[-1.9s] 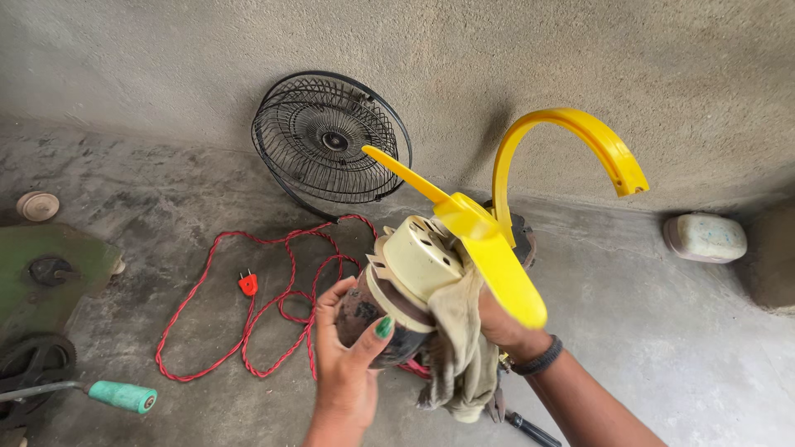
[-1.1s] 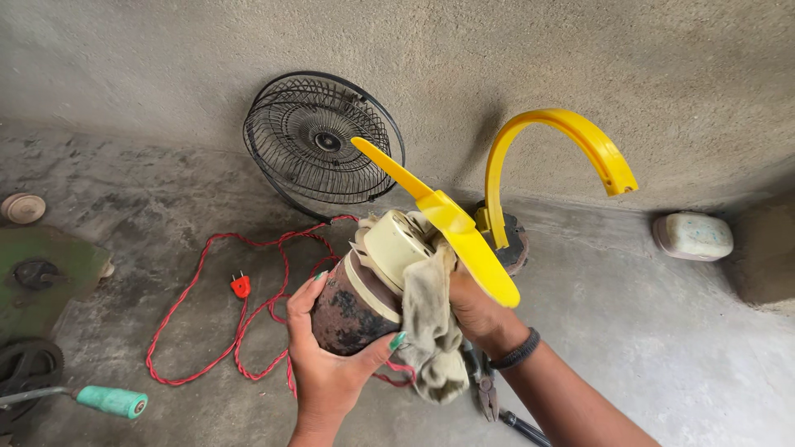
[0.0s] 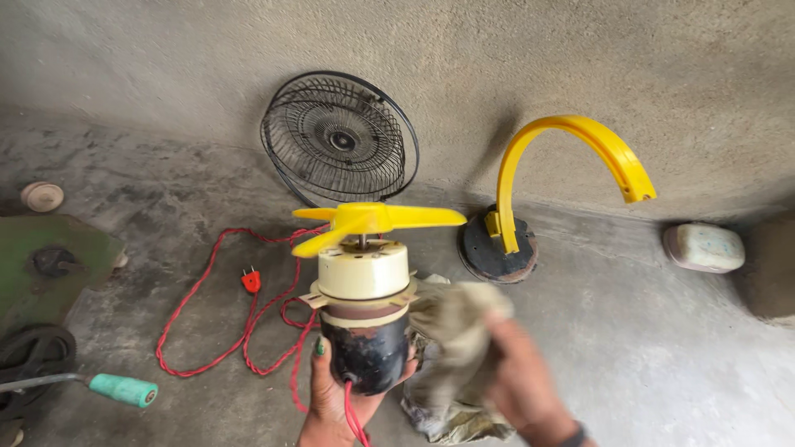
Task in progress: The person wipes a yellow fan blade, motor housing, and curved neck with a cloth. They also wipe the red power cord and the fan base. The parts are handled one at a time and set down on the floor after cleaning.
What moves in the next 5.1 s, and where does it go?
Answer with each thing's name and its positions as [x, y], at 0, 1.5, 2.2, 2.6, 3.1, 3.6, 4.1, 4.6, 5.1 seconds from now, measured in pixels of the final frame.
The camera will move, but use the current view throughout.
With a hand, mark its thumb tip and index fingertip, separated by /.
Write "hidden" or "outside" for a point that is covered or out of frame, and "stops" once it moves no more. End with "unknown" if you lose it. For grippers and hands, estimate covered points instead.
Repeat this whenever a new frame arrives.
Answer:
fan motor with yellow blades: [364, 296] [352, 308] [366, 307] [374, 320] [338, 296] [330, 298] [328, 304] [345, 323] [320, 310]
beige cloth: [457, 354] [442, 314] [460, 310] [469, 372] [455, 383] [455, 338] [434, 327] [440, 369] [451, 338]
left hand: [316, 343]/[373, 308] [336, 341]/[373, 309] [364, 343]/[383, 309] [362, 363]/[376, 318] [322, 327]/[349, 291] [316, 324]/[356, 294] [348, 338]/[367, 293] [350, 377]/[342, 296] [263, 320]/[332, 264]
right hand: [495, 310]/[461, 299] [359, 409]/[411, 308] [384, 396]/[430, 284] [426, 390]/[383, 308] [447, 355]/[427, 361] [374, 399]/[398, 328] [368, 374]/[391, 311] [413, 321]/[380, 332] [454, 344]/[449, 316]

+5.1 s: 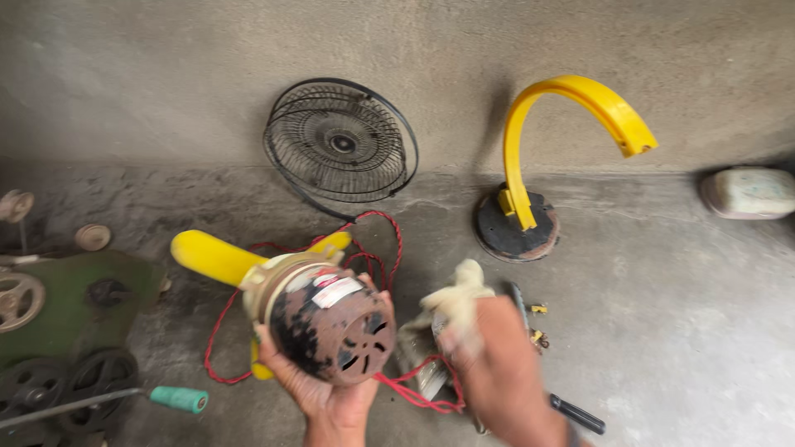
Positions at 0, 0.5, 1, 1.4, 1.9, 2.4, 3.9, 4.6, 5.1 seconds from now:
fan motor with yellow blades: [313, 313] [308, 325] [319, 318] [320, 305] [340, 294] [379, 293] [396, 304] [383, 305] [422, 317]
beige cloth: [445, 325] [377, 309] [392, 300] [454, 317] [462, 329] [459, 342] [443, 337] [481, 336] [511, 289]
left hand: [254, 329]/[321, 267] [278, 340]/[328, 296] [308, 327]/[356, 294] [314, 314]/[345, 284] [382, 340]/[357, 294] [418, 344]/[397, 293] [418, 340]/[394, 286] [405, 347]/[381, 308] [432, 357]/[415, 311]
right hand: [447, 332]/[443, 304] [364, 435]/[357, 329] [364, 429]/[369, 301] [481, 259]/[462, 270] [498, 265]/[492, 246] [479, 257]/[450, 279] [428, 331]/[422, 314] [513, 324]/[516, 293] [497, 244]/[490, 224]

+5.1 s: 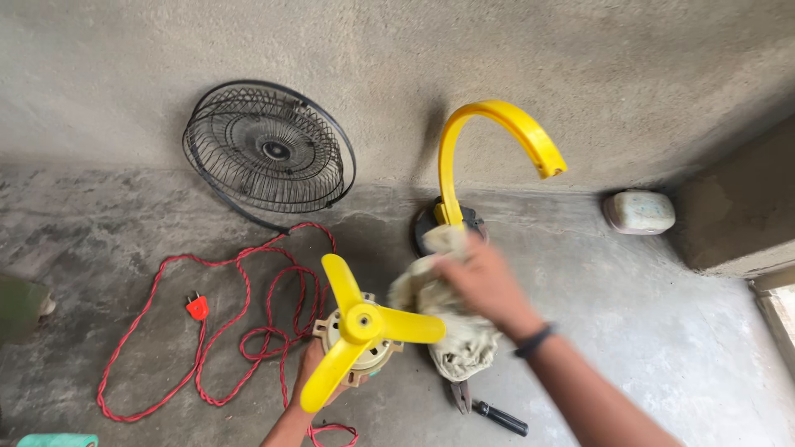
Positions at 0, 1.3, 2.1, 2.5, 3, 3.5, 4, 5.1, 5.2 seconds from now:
fan motor with yellow blades: [360, 333] [341, 343] [347, 343] [351, 343] [355, 338] [353, 343] [353, 350] [354, 350] [362, 342]
beige cloth: [447, 304] [428, 305] [423, 320] [428, 310] [433, 314] [446, 324] [430, 319] stops
left hand: [369, 373]/[352, 326] [283, 305]/[294, 282] [343, 314]/[346, 312] [352, 309]/[358, 311] [350, 305]/[357, 313] [344, 311]/[348, 321] [343, 316]/[339, 317] [352, 330]/[328, 283] [370, 364]/[347, 287]
right hand: [435, 260]/[429, 241] [351, 347]/[362, 319] [394, 369]/[419, 373] [380, 353]/[400, 351] [427, 380]/[435, 371] [458, 393]/[471, 390] [399, 377]/[415, 384] [397, 346]/[388, 342] [392, 347]/[382, 341]

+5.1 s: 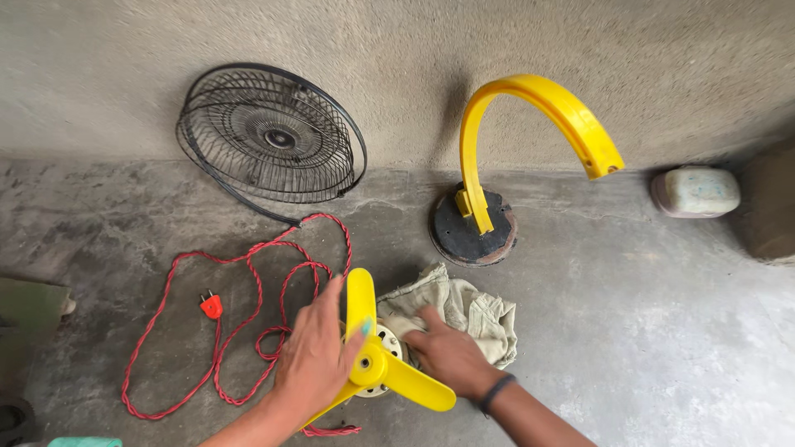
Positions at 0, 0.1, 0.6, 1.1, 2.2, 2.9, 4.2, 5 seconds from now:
fan motor with yellow blades: [369, 364] [377, 355] [377, 353] [382, 351] [383, 344] [385, 342] [375, 340] [375, 339]
beige cloth: [457, 318] [460, 314] [456, 312] [454, 312] [454, 310] [456, 309] [458, 338] [461, 328]
left hand: [367, 336]/[340, 284] [387, 374]/[361, 290] [378, 387]/[369, 297] [374, 389]/[366, 292] [384, 380]/[371, 289] [380, 381]/[377, 287] [385, 360]/[364, 271] [374, 358]/[378, 272]
right hand: [419, 347]/[409, 341] [412, 347]/[402, 340] [415, 346]/[405, 343] [430, 352]/[410, 344] [432, 350]/[411, 338] [437, 351]/[418, 341] [405, 378]/[401, 354] [426, 369]/[408, 346]

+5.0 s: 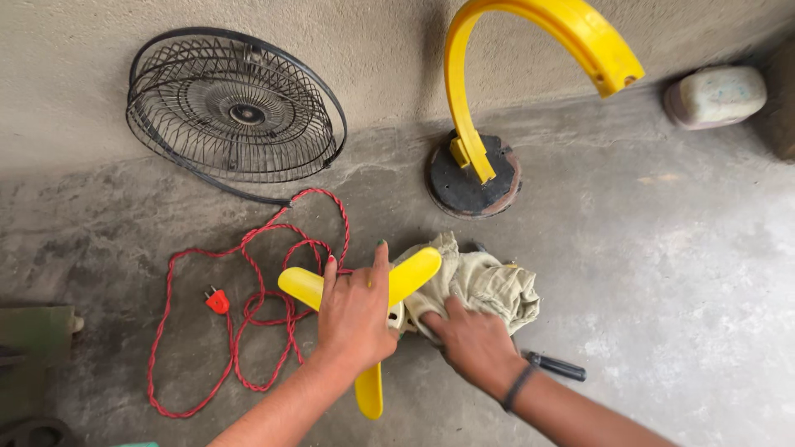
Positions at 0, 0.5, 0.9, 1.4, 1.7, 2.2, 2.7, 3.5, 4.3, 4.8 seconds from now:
fan motor with yellow blades: [385, 313] [387, 316] [386, 317] [384, 315] [368, 321] [367, 323] [383, 326] [385, 324] [392, 306] [310, 355]
beige cloth: [475, 288] [482, 290] [481, 289] [473, 288] [467, 306] [469, 299] [470, 297] [478, 294] [462, 336] [414, 385]
left hand: [389, 332]/[378, 245] [384, 333]/[377, 251] [383, 334]/[379, 249] [393, 331]/[386, 241] [320, 304]/[288, 283] [344, 285]/[360, 299] [393, 340]/[377, 311] [383, 332]/[364, 289] [377, 360]/[356, 282] outside/[238, 289]
right hand: [444, 333]/[424, 314] [429, 312]/[420, 304] [424, 306]/[423, 302] [406, 291]/[391, 275] [404, 278]/[394, 265] [419, 317]/[406, 311] [447, 353]/[446, 323] [427, 329]/[409, 293] [429, 292]/[413, 293] [429, 300]/[393, 302]

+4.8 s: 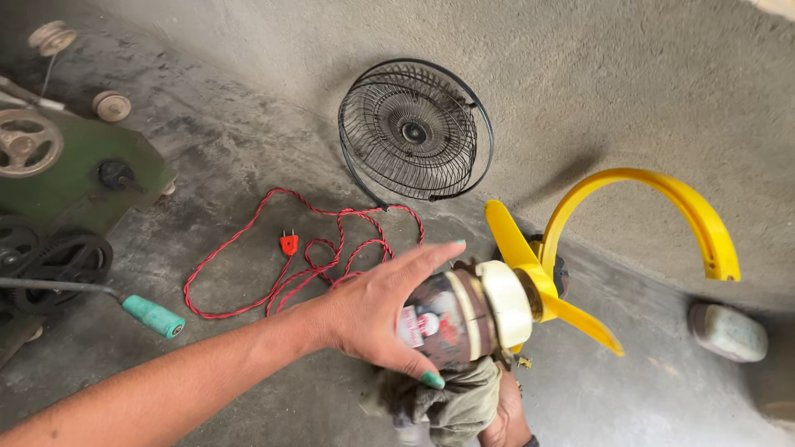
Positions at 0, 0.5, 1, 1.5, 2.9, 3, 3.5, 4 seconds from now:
fan motor with yellow blades: [478, 313] [475, 304] [439, 305] [428, 332] [434, 319] [436, 317] [448, 306] [453, 309]
beige cloth: [441, 397] [436, 396] [453, 389] [451, 405] [457, 408] [461, 408] [476, 404] [491, 394]
left hand: [430, 380]/[453, 243] [423, 382]/[424, 247] [393, 331]/[395, 290] [403, 333]/[395, 327] [405, 342]/[400, 301] [408, 342]/[402, 296] [422, 346]/[413, 282] [415, 345]/[409, 283]
right hand: [489, 338]/[457, 323] [468, 336]/[440, 323] [497, 390]/[499, 368] [468, 349]/[470, 345] [482, 340]/[475, 328] [484, 333]/[479, 326] [503, 322]/[500, 316] [521, 341]/[518, 332]

